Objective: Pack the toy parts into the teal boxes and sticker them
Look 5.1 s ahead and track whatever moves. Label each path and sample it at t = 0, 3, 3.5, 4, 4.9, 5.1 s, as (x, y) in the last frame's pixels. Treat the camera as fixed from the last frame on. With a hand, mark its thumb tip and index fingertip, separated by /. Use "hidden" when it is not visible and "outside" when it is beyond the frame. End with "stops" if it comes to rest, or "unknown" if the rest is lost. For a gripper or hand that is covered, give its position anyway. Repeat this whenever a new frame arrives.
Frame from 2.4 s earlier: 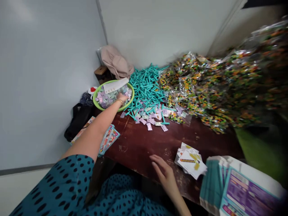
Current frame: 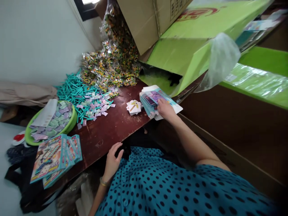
teal printed toy box: (161, 101) (124, 132) (134, 119) (126, 132) (122, 140) (109, 122)
left hand: (122, 149)/(124, 144) (108, 115)/(114, 115) unknown
right hand: (157, 105)/(156, 99) (123, 111)/(121, 110) (132, 109)/(132, 110) (124, 117)/(124, 118) (118, 125)/(115, 121) (109, 127)/(104, 118)

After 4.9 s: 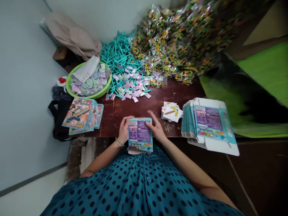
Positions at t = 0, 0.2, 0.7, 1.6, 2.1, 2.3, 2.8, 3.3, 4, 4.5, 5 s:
teal printed toy box: (140, 135) (137, 111) (141, 117) stops
black shoulder bag: (60, 119) (60, 119) (60, 119) (61, 116) (22, 139) outside (103, 169) (124, 154) (131, 149) (130, 151) (127, 151)
left hand: (129, 119)/(131, 120) (118, 107)/(121, 105) (115, 123)/(117, 120) (55, 128)/(50, 127) (9, 150)/(1, 152) outside (88, 175)/(83, 176) (120, 164)/(117, 163) (131, 143)/(131, 142) (131, 148)/(132, 148) (116, 159)/(117, 158)
right hand: (146, 121)/(144, 115) (138, 121)/(138, 108) (143, 122)/(141, 116) (143, 123)/(142, 119) (144, 123)/(143, 119) (136, 123)/(135, 117) (119, 145)/(119, 142) (129, 139)/(128, 136) (133, 133)/(131, 137) (133, 135)/(133, 139) (134, 129)/(134, 135)

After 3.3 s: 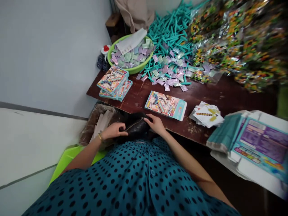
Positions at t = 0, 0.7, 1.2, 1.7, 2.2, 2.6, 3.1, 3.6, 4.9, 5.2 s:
black shoulder bag: (136, 127) (143, 126) (142, 127) (140, 125) (142, 126) (142, 127) (142, 125) (135, 126) (93, 153) (94, 182)
black smartphone: hidden hidden hidden hidden hidden hidden hidden (135, 96) (137, 101) (137, 101)
left hand: (129, 133)/(126, 132) (145, 122)/(145, 122) (143, 126)/(144, 127) (127, 128)/(128, 128) (138, 128)/(134, 127) (134, 129)/(134, 127) (138, 128)/(139, 127) (135, 92)/(135, 92) (59, 149)/(63, 141) unknown
right hand: (144, 118)/(144, 116) (151, 115)/(147, 118) (150, 115)/(148, 120) (154, 111)/(151, 117) (152, 113)/(150, 120) (150, 113)/(147, 119) (149, 115)/(146, 120) (148, 119)/(146, 123) unknown

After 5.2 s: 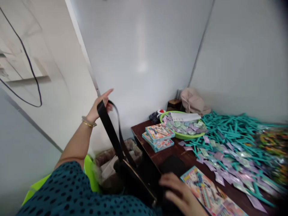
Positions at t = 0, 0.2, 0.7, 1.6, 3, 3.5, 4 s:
black shoulder bag: (137, 183) (129, 178) (127, 136) (120, 107) hidden hidden (130, 100)
left hand: (108, 97)/(111, 93) (108, 86)/(128, 84) unknown
right hand: (165, 187)/(161, 178) (135, 154)/(137, 138) (123, 88)/(116, 82) outside (171, 181)/(169, 179) outside outside

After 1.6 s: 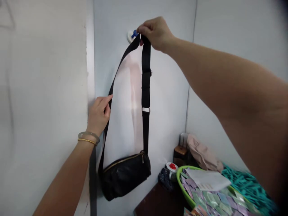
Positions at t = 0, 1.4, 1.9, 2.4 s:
black shoulder bag: (126, 175) hidden hidden (142, 158)

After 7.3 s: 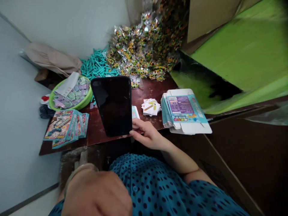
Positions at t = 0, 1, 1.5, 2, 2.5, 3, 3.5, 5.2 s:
teal printed toy box: (135, 113) (135, 113) (135, 113) (135, 113) (126, 118) (115, 113) (113, 127) (120, 124)
black smartphone: (113, 106) (108, 120) (67, 136) (44, 145) stops
white instruction card: (151, 107) (151, 107) (151, 107) (151, 107) (151, 107) (151, 107) (151, 107) (136, 122)
left hand: outside (86, 135)/(109, 130) unknown
right hand: (130, 132)/(122, 126) (117, 140)/(113, 136) (127, 142)/(127, 141) (124, 142)/(123, 141) (130, 118)/(133, 111) (116, 130)/(113, 117) (117, 121)/(114, 116) (139, 122)/(135, 119)

